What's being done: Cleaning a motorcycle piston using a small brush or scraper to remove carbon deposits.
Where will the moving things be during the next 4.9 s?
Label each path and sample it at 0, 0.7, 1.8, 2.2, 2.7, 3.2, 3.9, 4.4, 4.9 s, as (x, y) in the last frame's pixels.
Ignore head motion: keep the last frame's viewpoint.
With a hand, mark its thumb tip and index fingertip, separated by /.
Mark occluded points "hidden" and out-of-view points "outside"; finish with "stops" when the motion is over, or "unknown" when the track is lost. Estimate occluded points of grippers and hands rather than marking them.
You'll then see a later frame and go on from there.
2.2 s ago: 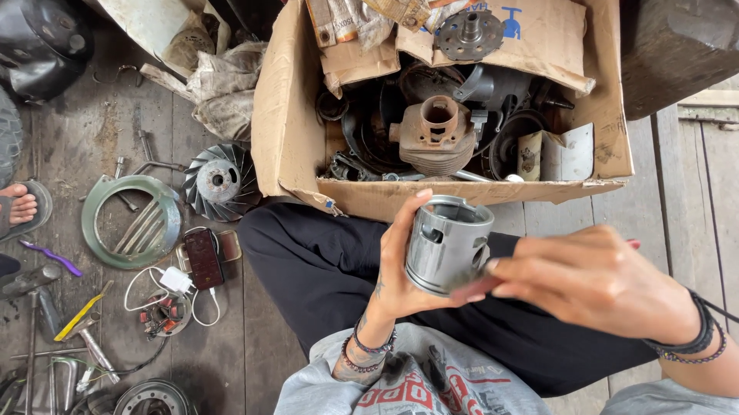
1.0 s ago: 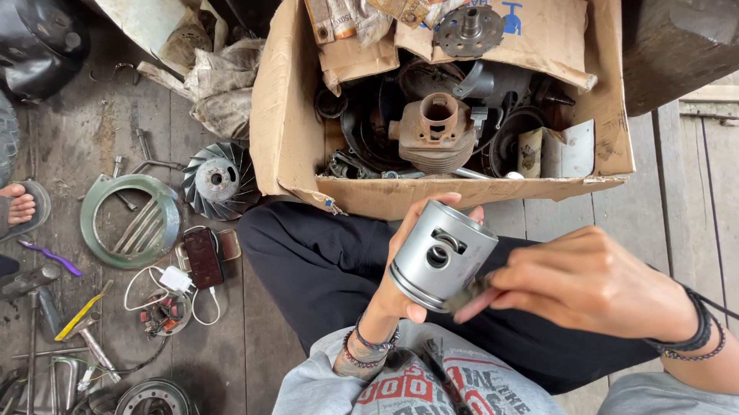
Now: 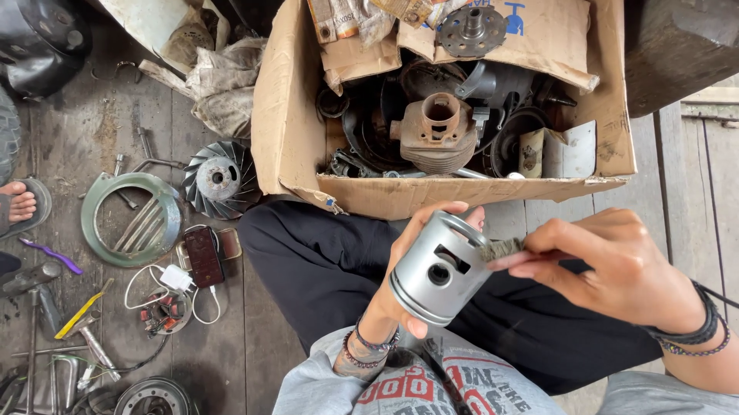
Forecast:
silver metal piston: (445, 267) (452, 250) (453, 249) (458, 267) (455, 268) (448, 274) (463, 274) (439, 245) (438, 240)
red-handled small brush: (560, 246) (536, 275) (563, 205) (554, 230) (564, 219) (565, 216) (572, 216) (523, 273) (526, 260)
left hand: (427, 328)/(458, 205) (468, 322)/(431, 189) (477, 307)/(434, 182) (453, 333)/(468, 199) (388, 257)/(482, 212) (387, 293)/(486, 242) (433, 328)/(461, 202) (419, 306)/(421, 176) (420, 294)/(425, 176)
right hand: (518, 266)/(542, 257) (510, 301)/(515, 289) (521, 241)/(533, 224) (515, 275)/(547, 249) (502, 276)/(557, 241) (495, 263)/(540, 241) (515, 251)/(557, 242) (495, 294)/(514, 283) (504, 279)/(515, 272)

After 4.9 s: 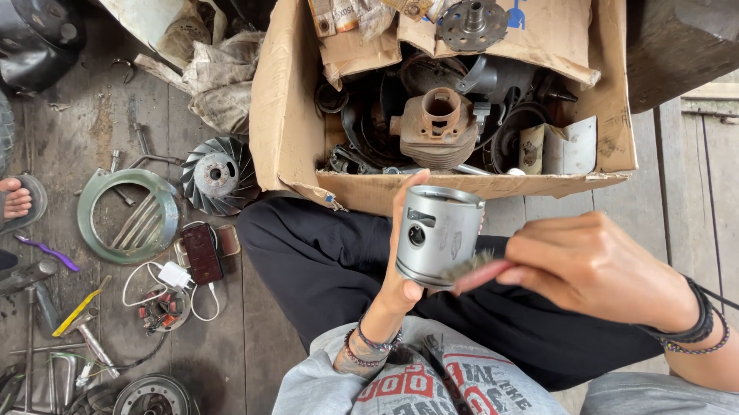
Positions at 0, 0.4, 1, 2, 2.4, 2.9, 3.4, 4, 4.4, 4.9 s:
red-handled small brush: (529, 256) (529, 271) (549, 234) (519, 268) (513, 269) (530, 230) (544, 206) (554, 228) (551, 241) (536, 251)
left hand: (422, 291)/(426, 172) (429, 299)/(434, 174) (458, 295)/(426, 175) (417, 256)/(422, 171) (408, 260)/(433, 182) (422, 253)/(409, 169) (481, 314)/(419, 176) (488, 296)/(434, 182) (485, 280)/(407, 176) (480, 248)/(430, 190)
right hand: (507, 276)/(518, 269) (503, 291)/(527, 284) (522, 245)/(531, 245) (498, 289)/(526, 283) (497, 284)/(512, 278) (512, 242)/(527, 235) (514, 227)/(532, 217) (492, 268)/(521, 250) (528, 248)/(539, 230) (516, 261)/(523, 250)

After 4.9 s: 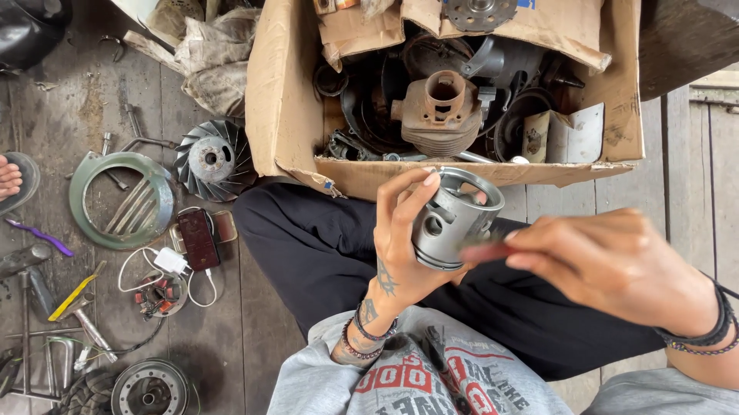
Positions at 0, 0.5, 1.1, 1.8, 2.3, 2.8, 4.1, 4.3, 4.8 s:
silver metal piston: (455, 219) (454, 218) (454, 215) (458, 211) (459, 213) (458, 230) (469, 239) (460, 227) (457, 228)
red-handled small brush: (543, 246) (528, 257) (551, 230) (550, 244) (550, 243) (577, 238) (587, 213) (564, 235) (559, 218)
left hand: (484, 241)/(434, 181) (493, 243)/(434, 179) (486, 236)/(431, 175) (478, 231)/(442, 183) (482, 235)/(443, 184) (492, 277)/(446, 180) (502, 271)/(448, 187) (501, 247)/(437, 176) (496, 234)/(431, 186)
right hand: (521, 256)/(529, 244) (511, 273)/(520, 260) (524, 239)/(536, 220) (528, 250)/(542, 234) (530, 248)/(541, 236) (548, 242)/(565, 231) (540, 234)/(543, 222) (524, 265)/(517, 252) (536, 233)/(537, 219)

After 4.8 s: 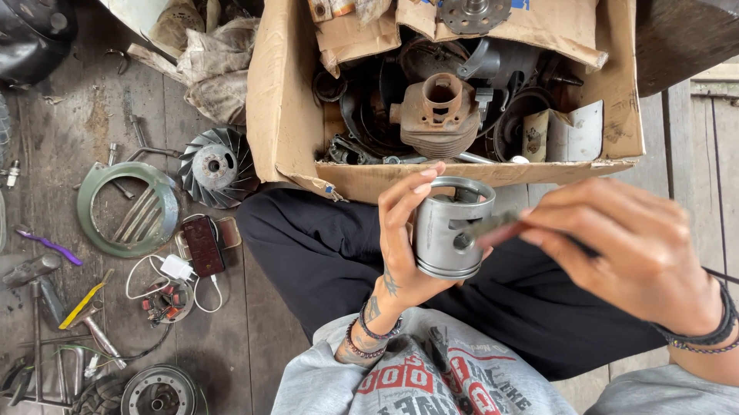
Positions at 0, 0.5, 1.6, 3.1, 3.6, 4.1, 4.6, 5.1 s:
red-handled small brush: (554, 216) (560, 224) (564, 235) (539, 237) (551, 215) (538, 243) (539, 249) (551, 220)
left hand: (493, 232)/(425, 186) (494, 256)/(430, 184) (475, 294)/(432, 177) (480, 251)/(431, 183) (479, 249)/(424, 185) (493, 262)/(438, 187) (492, 256)/(445, 183) (490, 256)/(438, 183)
right hand: (532, 230)/(533, 217) (534, 240)/(537, 230) (535, 249)/(540, 237) (518, 250)/(512, 237) (526, 219)/(535, 205) (510, 257)/(522, 247) (513, 268)/(517, 259) (532, 228)/(543, 222)

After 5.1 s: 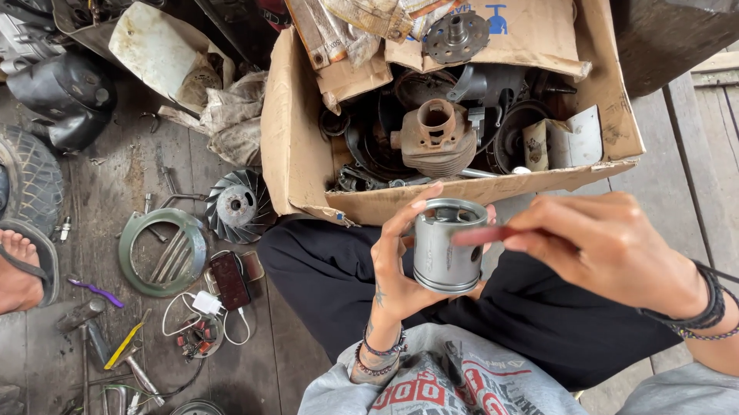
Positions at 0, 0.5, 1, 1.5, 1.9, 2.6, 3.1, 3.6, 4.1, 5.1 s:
silver metal piston: (449, 246) (423, 256) (453, 255) (444, 263) (449, 250) (456, 261) (454, 273) (438, 270) (365, 273) (308, 332)
red-handled small brush: (531, 231) (540, 235) (527, 241) (525, 266) (522, 258) (534, 228) (534, 262) (499, 196) (411, 207) (417, 232)
left hand: (481, 269)/(420, 205) (456, 312)/(397, 200) (475, 270)/(440, 219) (483, 281)/(414, 223) (477, 274)/(428, 207) (466, 309)/(417, 212) (464, 320)/(435, 225) (461, 305)/(407, 225) (402, 317)/(325, 236) (307, 398)/(289, 264)
right hand: (515, 240)/(523, 233) (528, 245)/(533, 234) (511, 255)/(517, 245) (515, 284)/(515, 267) (512, 275)/(514, 263) (521, 240)/(526, 234) (520, 284)/(527, 271) (486, 212)/(477, 197) (373, 226)/(396, 230) (401, 234)/(418, 208)

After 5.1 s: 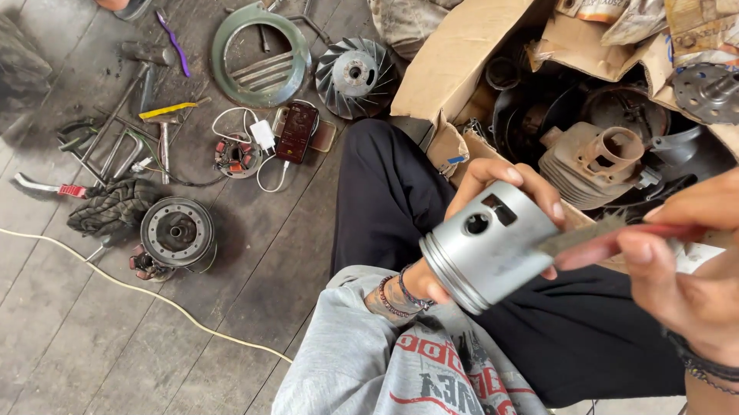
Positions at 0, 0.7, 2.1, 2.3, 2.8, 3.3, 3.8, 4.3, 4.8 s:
silver metal piston: (491, 247) (491, 254) (527, 260) (532, 259) (523, 255) (520, 252) (520, 254) (507, 239) (501, 233)
red-handled small brush: (647, 236) (644, 265) (620, 273) (636, 253) (614, 274) (634, 235) (622, 250) (599, 261) (615, 247)
left hand: (447, 299)/(515, 175) (428, 285)/(533, 196) (467, 294)/(562, 202) (481, 299)/(564, 199) (476, 302)/(553, 197) (473, 298)/(547, 190) (475, 304)/(539, 189) (465, 295)/(519, 174) (456, 283)/(512, 166)
right hand: (636, 227)/(664, 217) (601, 263)/(655, 242) (553, 272)/(597, 260) (565, 252)/(616, 244) (543, 275)/(585, 266) (562, 233)/(615, 231) (543, 257)/(587, 247) (521, 263)/(569, 263) (540, 253)/(581, 239)

